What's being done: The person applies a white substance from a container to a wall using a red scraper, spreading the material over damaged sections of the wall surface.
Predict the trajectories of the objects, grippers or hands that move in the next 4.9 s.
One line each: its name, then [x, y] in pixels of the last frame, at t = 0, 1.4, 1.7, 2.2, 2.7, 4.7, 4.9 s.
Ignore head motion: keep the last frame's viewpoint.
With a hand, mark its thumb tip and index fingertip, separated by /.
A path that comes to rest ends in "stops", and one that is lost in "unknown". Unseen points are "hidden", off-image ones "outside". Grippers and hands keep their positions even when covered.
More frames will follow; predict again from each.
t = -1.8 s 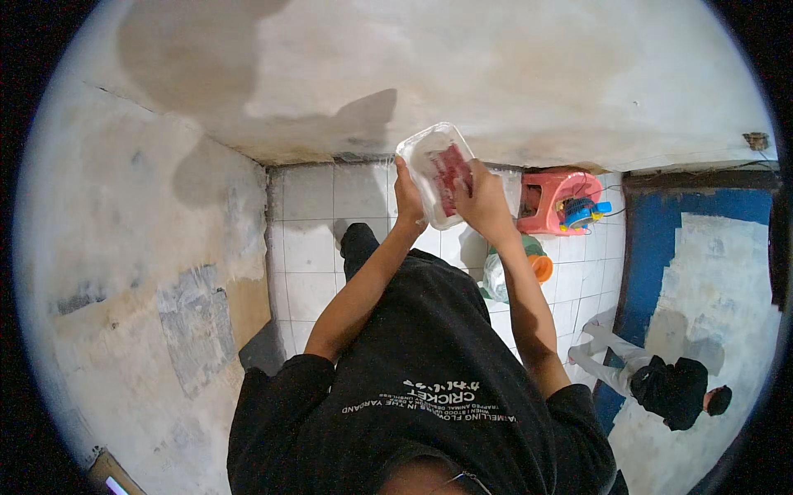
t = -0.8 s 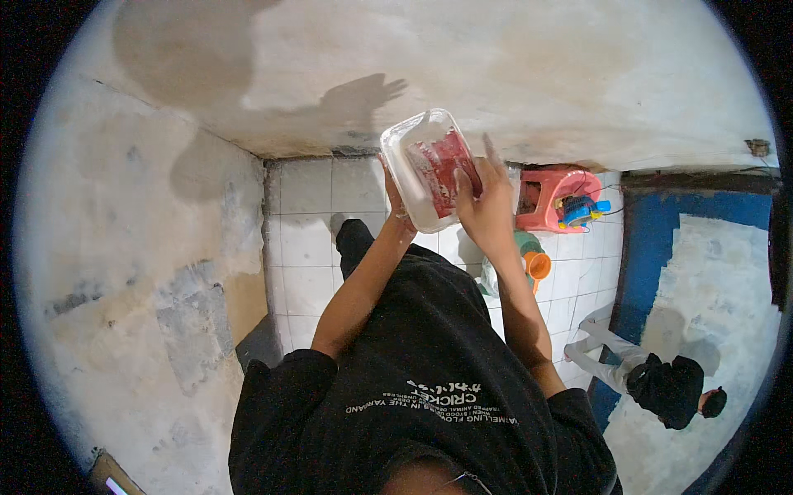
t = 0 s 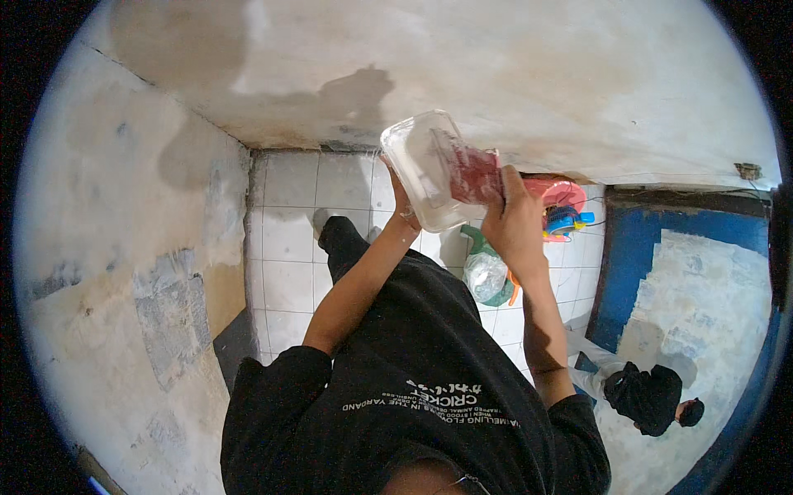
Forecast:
red scraper: [470, 174] [466, 173] [464, 176] [477, 171] [462, 180] [445, 176] [447, 174]
right hand: [491, 192]/[493, 183] [491, 190]/[489, 178] [489, 191]/[488, 182] [497, 195]/[490, 175] [475, 192]/[477, 172] [455, 183]/[458, 173] [454, 182]/[456, 172]

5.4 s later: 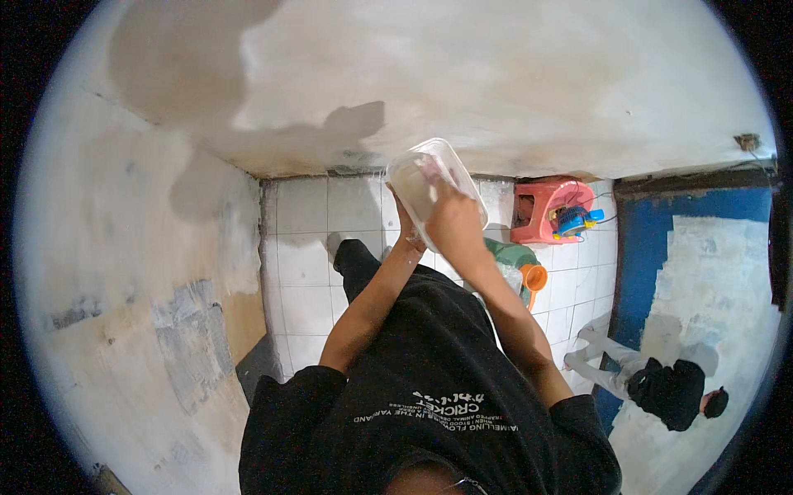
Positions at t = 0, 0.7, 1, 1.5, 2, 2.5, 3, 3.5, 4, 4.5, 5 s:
white plastic container: [435, 193] [423, 189] [419, 189] [411, 191] [406, 201] [415, 204] [419, 208] [419, 204] [423, 198] stops
red scraper: [435, 181] [425, 192] [426, 188] [419, 190] [436, 184] [442, 188] [441, 191] [444, 191] [413, 207] [414, 206] [406, 213]
left hand: [383, 186]/[422, 167] [374, 192]/[409, 171] [365, 196]/[404, 170] [364, 195]/[403, 172] [366, 193]/[407, 171] [369, 193]/[411, 173] [376, 192]/[418, 174] [382, 193]/[418, 175] [377, 192]/[413, 175] [375, 201]/[407, 185] [375, 197]/[409, 181]
right hand: [439, 207]/[436, 181] [417, 221]/[426, 188] [417, 225]/[428, 184] [407, 230]/[415, 192] [444, 213]/[446, 186] [460, 202]/[454, 190] [453, 206]/[449, 189] [452, 204]/[449, 196] [412, 241]/[413, 203] [400, 235]/[404, 199] [393, 241]/[396, 205]

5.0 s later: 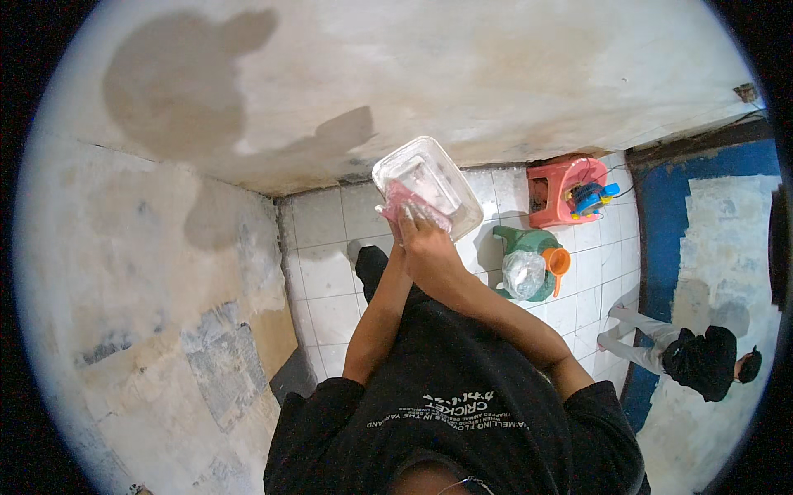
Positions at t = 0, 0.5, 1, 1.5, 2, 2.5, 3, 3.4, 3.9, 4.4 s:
white plastic container: [428, 189] [430, 198] [432, 200] [434, 204] [442, 206] [437, 206] [432, 202] [426, 204] [418, 207] [416, 205]
red scraper: [414, 210] [430, 190] [451, 185] [453, 192] [437, 202] [432, 201] [431, 199] [420, 205] [397, 216] [394, 217]
left hand: [383, 200]/[414, 179] [392, 195]/[421, 173] [392, 189]/[427, 166] [396, 189]/[431, 168] [393, 191]/[435, 168] [392, 188]/[433, 168] [399, 194]/[424, 173] [396, 201]/[415, 173] [388, 198]/[397, 179] [382, 200]/[396, 178]
right hand: [406, 240]/[403, 204] [430, 218]/[429, 177] [459, 187]/[463, 143] [467, 189]/[471, 147] [454, 193]/[454, 153] [451, 192]/[443, 154] [447, 203]/[441, 158] [427, 210]/[432, 162] [412, 221]/[408, 176] [411, 221]/[403, 175]

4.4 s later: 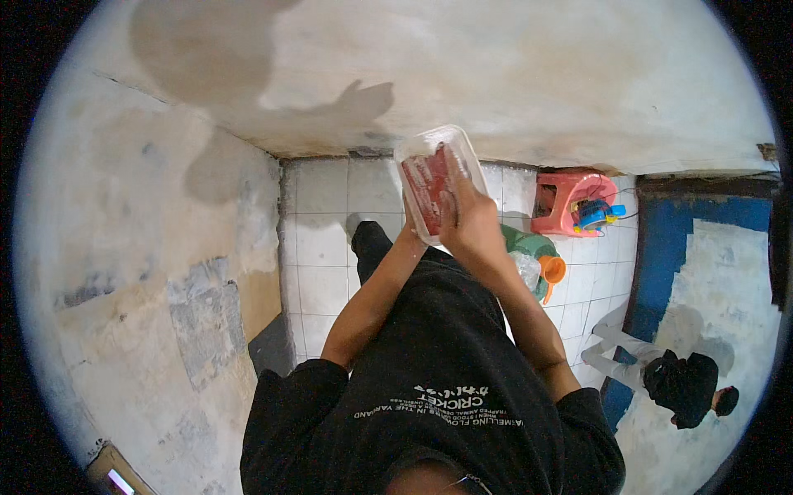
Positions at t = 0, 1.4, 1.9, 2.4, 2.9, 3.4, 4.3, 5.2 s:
white plastic container: [441, 183] [444, 182] [445, 181] [449, 180] [444, 179] [442, 182] [436, 187] [407, 204]
red scraper: [429, 187] [439, 183] [442, 181] [441, 179] [452, 176] [442, 181] [438, 186] [398, 209]
left hand: [407, 172]/[427, 152] [424, 172]/[434, 150] [412, 169]/[434, 149] [411, 168]/[432, 148] [412, 163]/[442, 148] [407, 166]/[435, 149] [406, 170]/[435, 154] [377, 184]/[408, 169]
right hand: [445, 194]/[447, 147] [452, 194]/[461, 150] [453, 192]/[458, 147] [450, 194]/[465, 143] [455, 187]/[471, 137] [450, 188]/[461, 143] [448, 192]/[454, 148] [404, 219]/[421, 169]

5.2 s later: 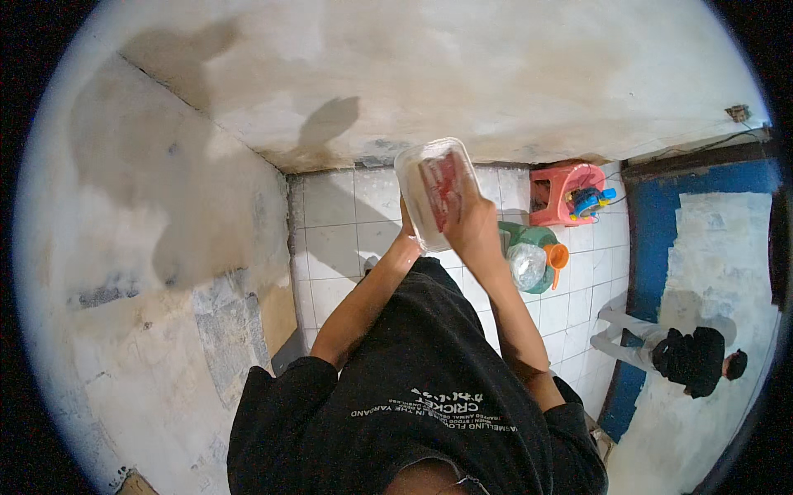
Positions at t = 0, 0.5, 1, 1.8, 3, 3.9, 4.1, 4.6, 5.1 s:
white plastic container: [437, 193] [420, 204] [416, 217] [438, 231] [433, 211] [423, 207] [421, 207] [419, 210] [434, 212]
red scraper: [442, 189] [400, 205] [413, 211] [458, 229] [443, 199] [428, 190] [415, 195] [438, 181] [422, 178]
left hand: [410, 177]/[437, 162] [384, 196]/[415, 179] [383, 196]/[416, 188] [400, 206]/[441, 202] [397, 207]/[421, 197] [388, 204]/[404, 191] [388, 205]/[406, 193] [391, 207]/[399, 193] [409, 203]/[406, 184]
right hand: [447, 198]/[461, 154] [407, 230]/[407, 198] [417, 218]/[426, 203] [475, 227]/[479, 231] [437, 235]/[441, 204] [431, 227]/[433, 198] [428, 228]/[427, 201] [442, 211]/[446, 192] [428, 203]/[432, 185]

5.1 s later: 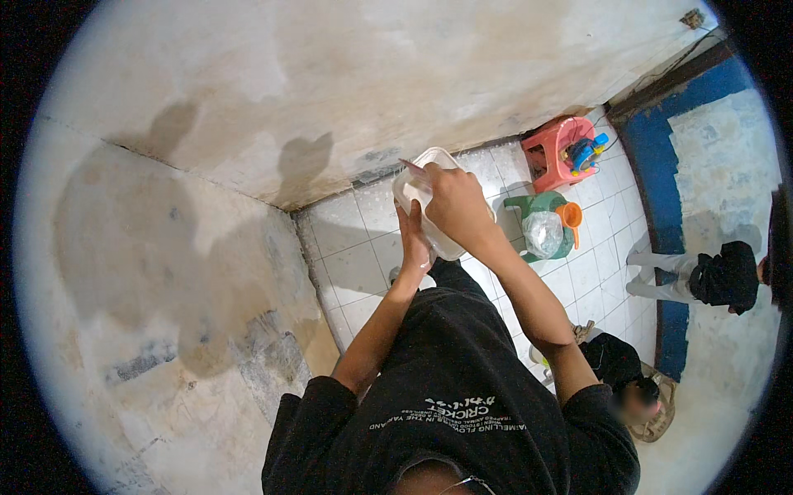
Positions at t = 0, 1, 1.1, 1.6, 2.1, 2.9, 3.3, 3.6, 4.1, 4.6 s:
red scraper: [418, 173] [430, 170] [418, 179] [413, 178] [423, 174] [425, 181] [443, 183] [451, 186] [445, 196] [443, 196]
left hand: [413, 201]/[405, 184] [409, 199]/[417, 183] [409, 199]/[418, 183] [407, 199]/[420, 184] [405, 199]/[410, 182] [402, 202]/[412, 185] [395, 204]/[408, 187] [401, 206]/[416, 192] [403, 206]/[414, 192] [406, 201]/[418, 190]
right hand: [430, 195]/[429, 177] [441, 186]/[440, 172] [434, 193]/[428, 179] [426, 189]/[425, 175] [444, 184]/[435, 170] [437, 194]/[438, 183] [462, 195]/[458, 185] [467, 197]/[463, 187] [466, 204]/[461, 193] [465, 194]/[461, 189]

